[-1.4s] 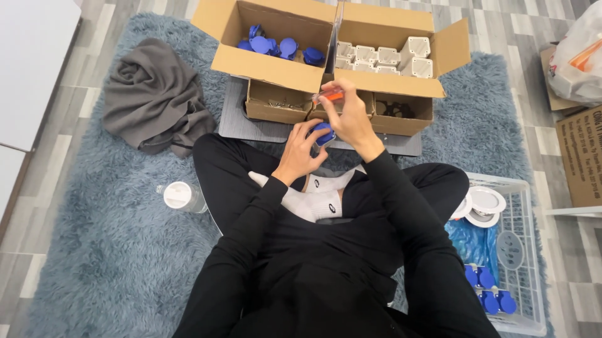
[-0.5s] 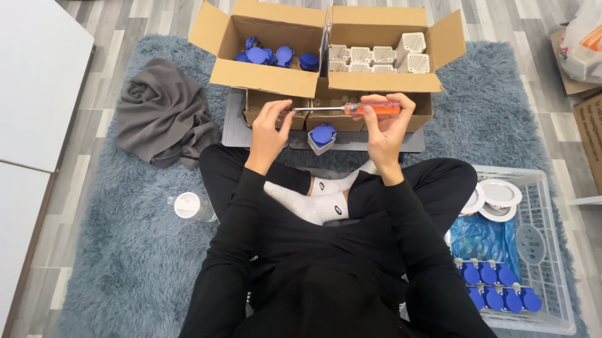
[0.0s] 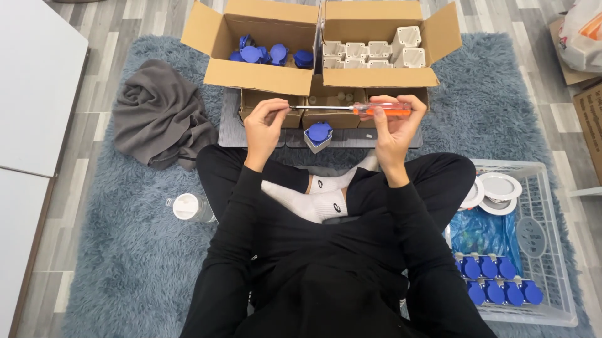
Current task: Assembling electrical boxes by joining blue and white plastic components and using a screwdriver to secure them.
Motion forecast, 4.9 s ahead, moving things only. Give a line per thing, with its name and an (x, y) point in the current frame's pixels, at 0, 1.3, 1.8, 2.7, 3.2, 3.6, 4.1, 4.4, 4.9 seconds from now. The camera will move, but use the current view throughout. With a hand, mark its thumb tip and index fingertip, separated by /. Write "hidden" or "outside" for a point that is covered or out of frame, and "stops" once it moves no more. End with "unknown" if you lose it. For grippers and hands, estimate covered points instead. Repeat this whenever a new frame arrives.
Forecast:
orange-handled screwdriver: (357, 109) (363, 121) (352, 121) (342, 119) (341, 115) (337, 116) (340, 112) stops
small metal screw: (291, 107) (320, 146) (319, 149) (317, 146) hidden hidden hidden hidden hidden
left hand: (289, 108)/(289, 106) (317, 157)/(319, 135) (328, 156)/(321, 136) (327, 151)/(319, 134) stops
right hand: (377, 107)/(400, 96) (372, 116)/(397, 88) (359, 120)/(372, 85) (352, 122)/(342, 80) (326, 110)/(338, 78) (339, 124)/(334, 81) (329, 109)/(332, 78) (341, 124)/(334, 80) (329, 111)/(327, 77)

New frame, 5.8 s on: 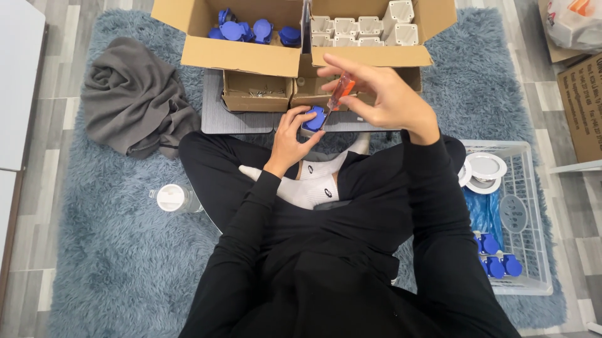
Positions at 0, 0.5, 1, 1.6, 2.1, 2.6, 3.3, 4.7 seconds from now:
right hand: (347, 105)/(328, 60) (316, 95)/(326, 60) (323, 102)/(318, 70) (343, 100)/(323, 59) (318, 93)/(320, 65) (323, 99)/(322, 66) (322, 102)/(319, 72) (334, 107)/(332, 71)

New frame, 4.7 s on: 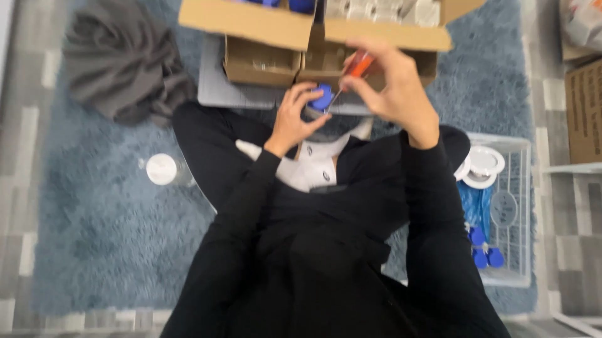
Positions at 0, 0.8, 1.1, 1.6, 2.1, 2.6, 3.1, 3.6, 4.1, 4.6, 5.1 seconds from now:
orange-handled screwdriver: (350, 75) (341, 63) (306, 59) (317, 56) (363, 85) (378, 116) (390, 119) (378, 129) (373, 136) (373, 140) (378, 136)
white socket box with blue lid: (319, 100) (319, 103) (318, 104) (331, 93) stops
small metal screw: hidden hidden hidden hidden (284, 70) (292, 83) (300, 96) (307, 108) (301, 122) (300, 132) (306, 136)
left hand: (328, 116)/(321, 94) (326, 118)/(322, 95) (323, 118)/(322, 98) (317, 104)/(316, 84) (285, 73)/(291, 62) (286, 83)/(293, 80) (274, 44)/(273, 44) (304, 112)/(306, 109) (299, 121)/(301, 116) (298, 133)/(299, 127) (306, 139)/(305, 134)
right hand: (345, 82)/(349, 40) (351, 66)/(377, 42) (305, 65)/(312, 43) (320, 59)/(337, 40) (381, 88)/(408, 78) (403, 122)/(426, 117) (416, 126)/(437, 124) (406, 135)/(426, 130) (397, 140)/(418, 135) (395, 143)/(419, 136) (395, 135)/(421, 126)

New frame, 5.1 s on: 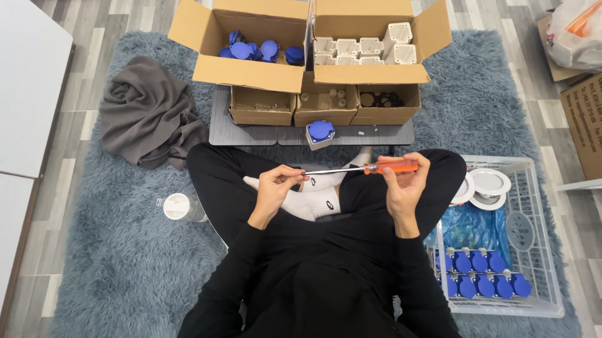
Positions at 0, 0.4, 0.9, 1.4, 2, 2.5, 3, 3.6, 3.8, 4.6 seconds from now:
orange-handled screwdriver: (369, 169) (339, 168) (305, 150) (277, 114) (293, 103) (297, 102) (298, 102) (301, 103) stops
left hand: (303, 176)/(302, 172) (328, 181)/(326, 157) (314, 159)/(310, 139) (286, 110)/(259, 89) (303, 102)/(287, 73) (297, 86)/(300, 67) (297, 86)/(303, 65) (302, 90)/(304, 65) (301, 92)/(306, 66) (313, 96)/(311, 72)
right hand: (384, 167)/(407, 157) (345, 164)/(363, 147) (336, 148)/(339, 134) (307, 147)/(315, 139) stops

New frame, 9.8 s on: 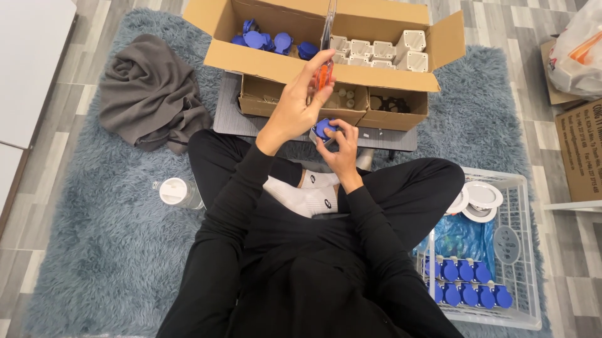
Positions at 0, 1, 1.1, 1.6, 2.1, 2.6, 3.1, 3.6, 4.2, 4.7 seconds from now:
orange-handled screwdriver: (322, 88) (265, 83) (269, 84) (270, 82) (239, 86) (258, 112) (268, 140) (269, 149) stops
small metal screw: hidden hidden hidden hidden (297, 95) (312, 127) (325, 153) (328, 160) stops
left hand: (329, 91)/(332, 52) (267, 84)/(242, 57) (271, 86)/(247, 59) (271, 86)/(248, 61) (237, 88)/(187, 68) (254, 107)/(192, 86) (266, 140)/(211, 114) (263, 147)/(208, 125) stops
right hand: (318, 139)/(326, 133) (317, 142)/(324, 136) (319, 141)/(325, 135) (321, 140)/(327, 135) (318, 140)/(326, 133) (323, 138)/(329, 124) (327, 155)/(326, 150) (335, 160)/(338, 155) stops

